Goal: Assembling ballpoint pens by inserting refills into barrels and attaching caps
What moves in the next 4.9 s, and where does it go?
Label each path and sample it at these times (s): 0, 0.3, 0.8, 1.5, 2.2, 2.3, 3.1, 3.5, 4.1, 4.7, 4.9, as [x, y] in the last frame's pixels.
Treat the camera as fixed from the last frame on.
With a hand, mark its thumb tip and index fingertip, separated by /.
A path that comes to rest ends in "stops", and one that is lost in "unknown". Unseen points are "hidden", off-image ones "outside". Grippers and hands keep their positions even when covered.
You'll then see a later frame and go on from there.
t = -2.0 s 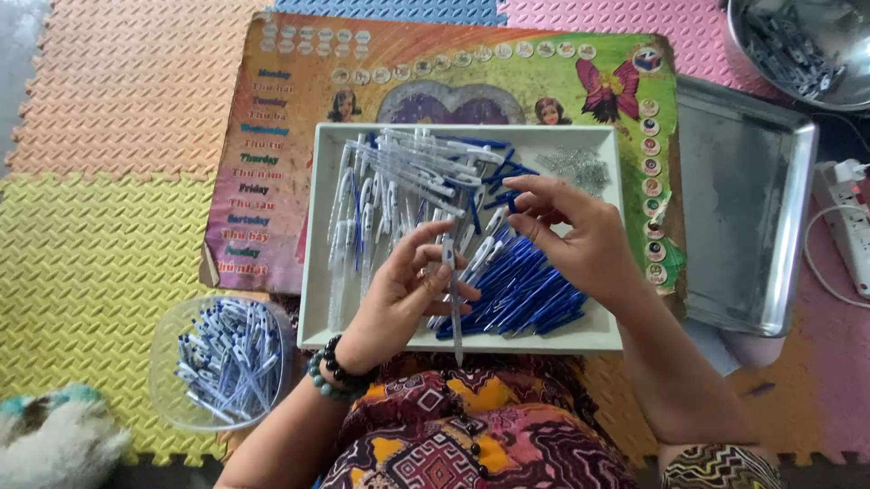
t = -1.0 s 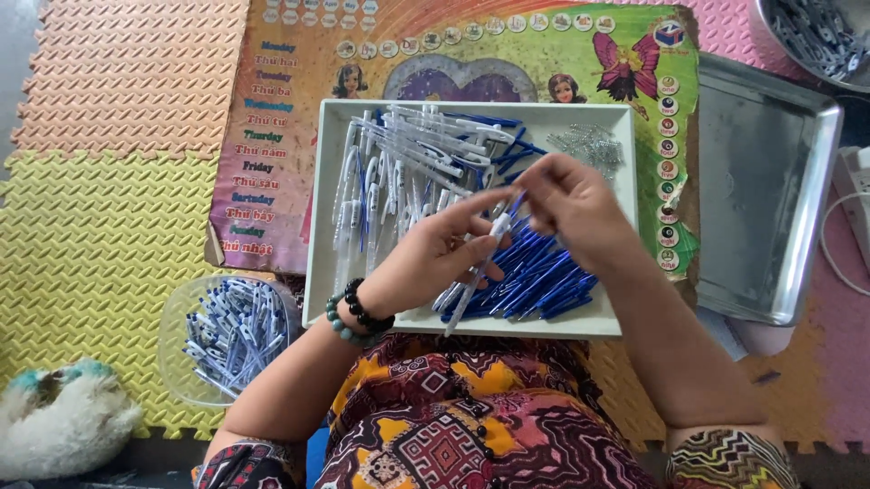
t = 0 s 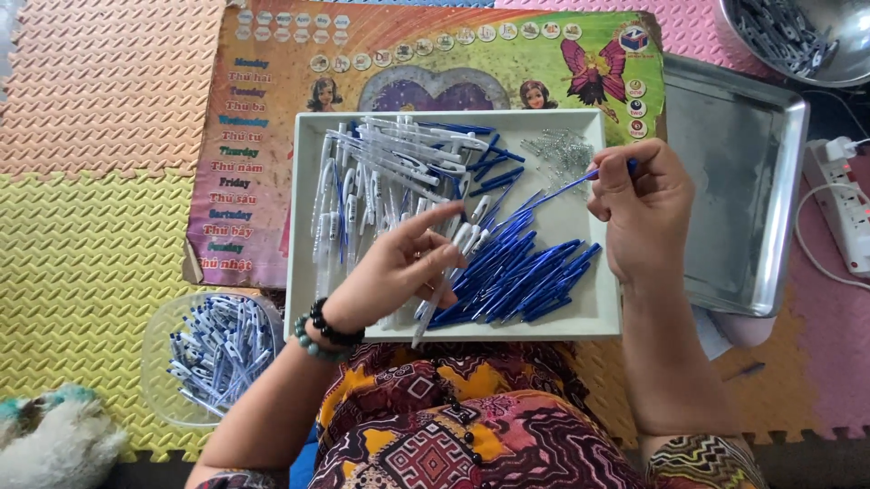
clear pen barrel with white clip: [440, 284] [442, 281] [441, 283] [396, 261] [362, 268] [362, 271] [361, 265] [364, 268] [364, 268] [360, 269] [357, 265]
blue refill with plunger: [564, 190] [537, 200] [477, 238] hidden hidden hidden hidden hidden hidden hidden hidden
left hand: [454, 252]/[464, 210] [449, 269]/[462, 244] [443, 275]/[458, 250] [395, 254]/[388, 218] [348, 258]/[338, 225] [346, 257]/[337, 226] [351, 253]/[342, 224] [355, 253]/[347, 223] [355, 254]/[348, 225] [348, 253]/[336, 222] [349, 256]/[336, 221]
right hand: [612, 151]/[603, 162] [581, 162]/[573, 173] [493, 213]/[494, 218] [582, 183]/[577, 142] [610, 205]/[600, 187] [607, 205]/[596, 188] [593, 196]/[584, 177] [592, 199]/[579, 186] [595, 195]/[584, 177] [594, 198]/[582, 183] [594, 198]/[595, 189]

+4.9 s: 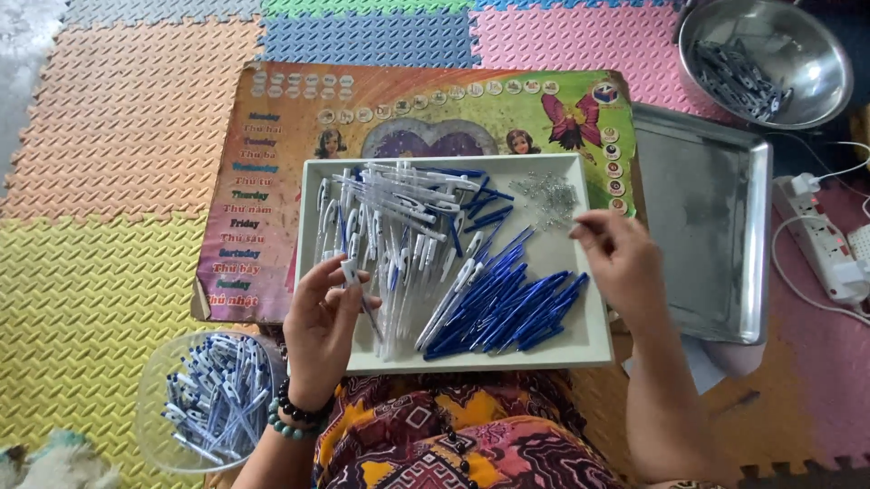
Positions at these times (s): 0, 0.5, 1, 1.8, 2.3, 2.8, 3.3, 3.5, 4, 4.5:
clear pen barrel with white clip: [362, 297] [456, 313] [458, 306] [454, 299] [401, 280] hidden hidden hidden hidden hidden
small metal spring: hidden hidden hidden hidden hidden [537, 227] [548, 218] [552, 218] [530, 235] [485, 252]
left hand: [355, 289]/[342, 256] [457, 306]/[463, 274] [463, 308]/[472, 279] [454, 289]/[472, 275] [398, 296]/[413, 264] [216, 374]/[217, 351] [235, 386]/[233, 372] [220, 373]/[213, 360] [352, 274]/[346, 271] [412, 304]/[416, 284]
right hand: [578, 232]/[579, 224] [497, 248]/[508, 236] [488, 259]/[495, 245] [488, 266]/[473, 258] [547, 228]/[542, 194] [538, 230]/[546, 217] [550, 221]/[553, 218] [555, 223]/[555, 220] [534, 240]/[536, 236] [492, 261]/[492, 253]

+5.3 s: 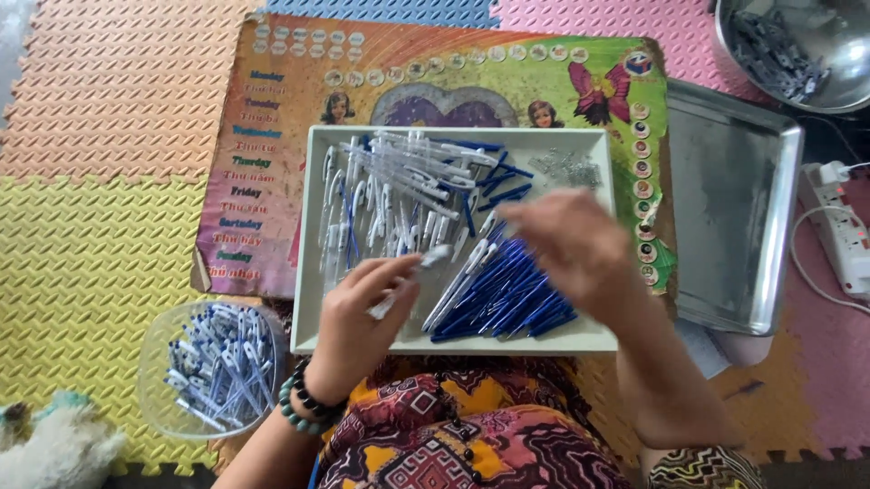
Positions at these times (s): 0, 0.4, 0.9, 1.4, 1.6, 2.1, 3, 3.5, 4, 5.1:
clear pen barrel with white clip: [415, 266] [334, 259] [351, 258] [343, 256] [344, 255] [426, 276] [439, 286] [413, 283] [397, 279] [417, 275]
thin blue ink refill: hidden hidden hidden hidden hidden [518, 214] [506, 234] hidden hidden hidden
left hand: [416, 283]/[420, 260] [344, 266]/[329, 240] [351, 264]/[349, 242] [342, 265]/[343, 244] [343, 265]/[344, 244] [422, 289]/[429, 263] [437, 293]/[448, 268] [410, 295]/[421, 271] [397, 287]/[405, 264] [412, 284]/[422, 262]
right hand: [519, 230]/[507, 219] [444, 222]/[446, 228] [403, 259]/[408, 265] [392, 253]/[404, 256] [402, 252]/[409, 260] [558, 190]/[572, 175] [537, 211]/[546, 190] [515, 206]/[504, 203] [489, 160]/[494, 149] [481, 246]/[467, 237]

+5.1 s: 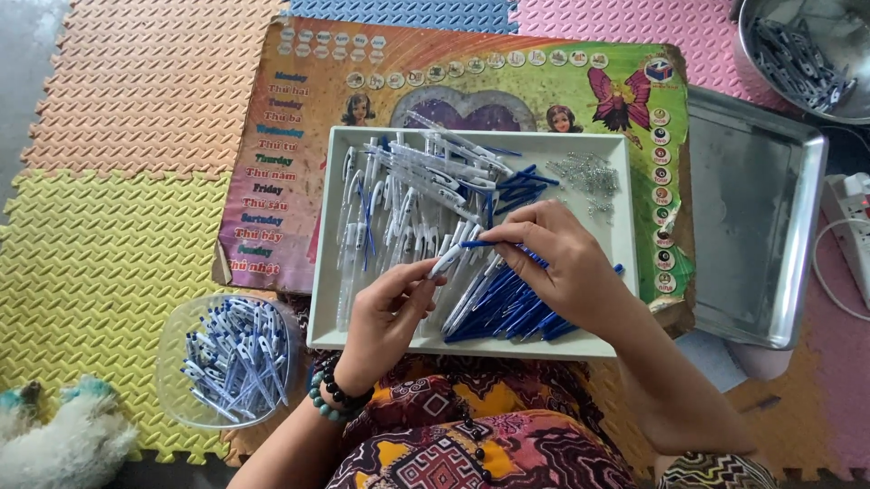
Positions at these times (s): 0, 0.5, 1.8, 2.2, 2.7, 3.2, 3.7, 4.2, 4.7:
clear pen barrel with white clip: [435, 273] [447, 280] [457, 276] [460, 279] [465, 283] [477, 285] [211, 256] hidden hidden
blue pen plunger cap: [478, 244] [487, 247] [491, 249] [493, 256] hidden hidden hidden hidden hidden
left hand: [430, 282]/[440, 260] [443, 293]/[454, 270] [446, 292]/[458, 267] [449, 294]/[459, 274] [454, 298]/[463, 276] [463, 301]/[475, 282] [215, 273]/[192, 233] [265, 364]/[247, 337] [248, 226]/[238, 217]
right hand: [501, 246]/[487, 236] [503, 238]/[505, 214] [504, 250]/[490, 241] [497, 255]/[487, 250] [501, 250]/[496, 261] [514, 249]/[519, 286] [606, 196]/[616, 164] [574, 205]/[561, 210] [578, 208]/[572, 200]

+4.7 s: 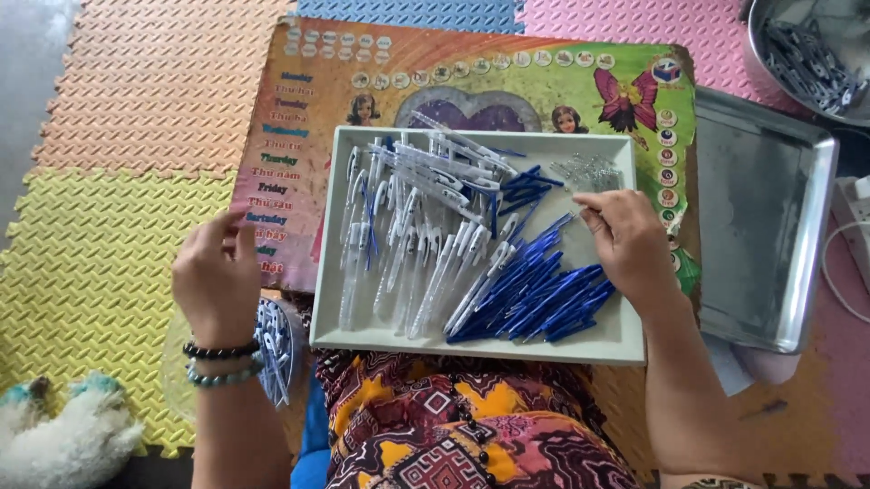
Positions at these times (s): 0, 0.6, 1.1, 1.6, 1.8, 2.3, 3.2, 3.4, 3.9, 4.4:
clear pen barrel with white clip: hidden hidden [457, 210] [471, 227] [474, 260] [467, 275] [427, 260] [446, 258] [447, 264] [453, 280]
thin blue ink refill: hidden hidden hidden hidden hidden hidden [539, 155] [551, 211] [514, 239] hidden
small metal spring: [576, 206] [567, 221] [561, 219] [546, 222] [513, 235] hidden hidden hidden hidden hidden
left hand: [250, 225]/[241, 215] [441, 205]/[444, 193] [443, 206]/[453, 203] [471, 235]/[478, 220] [482, 267]/[487, 245] [466, 282]/[472, 260] [422, 275]/[428, 238] [440, 280]/[447, 240] [441, 282]/[449, 247] [456, 296]/[470, 261]
right hand: [580, 208]/[575, 200] [565, 226]/[567, 215] [558, 226]/[568, 215] [541, 231]/[557, 217] [515, 242]/[529, 229] [497, 259]/[496, 253] [567, 163]/[569, 159] [578, 209]/[579, 202] [558, 230]/[558, 223] [517, 221]/[510, 221]

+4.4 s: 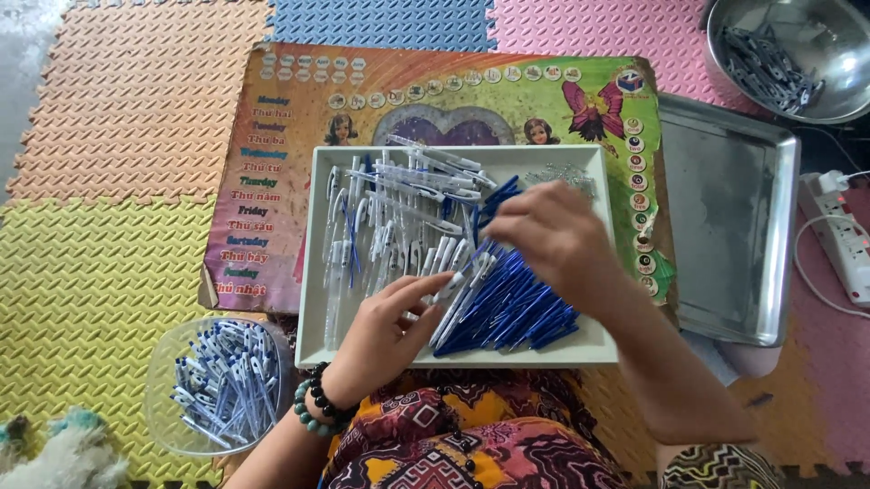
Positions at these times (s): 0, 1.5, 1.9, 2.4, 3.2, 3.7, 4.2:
clear pen barrel with white clip: [438, 293] [443, 292] [451, 291] [450, 283] [458, 282] [458, 291] [395, 277]
blue pen plunger cap: hidden [469, 265] [469, 277] [480, 262] [487, 266] [486, 273] [414, 246]
left hand: [441, 309]/[453, 274] [442, 309]/[448, 273] [441, 308]/[456, 276] [446, 294]/[458, 265] [448, 303]/[465, 275] [445, 309]/[461, 281] [385, 302]/[393, 265]
right hand: [496, 232]/[489, 233] [478, 267]/[469, 253] [473, 273]/[467, 270] [487, 255]/[489, 241] [496, 261]/[481, 252] [491, 267]/[475, 262] [538, 240]/[532, 214]

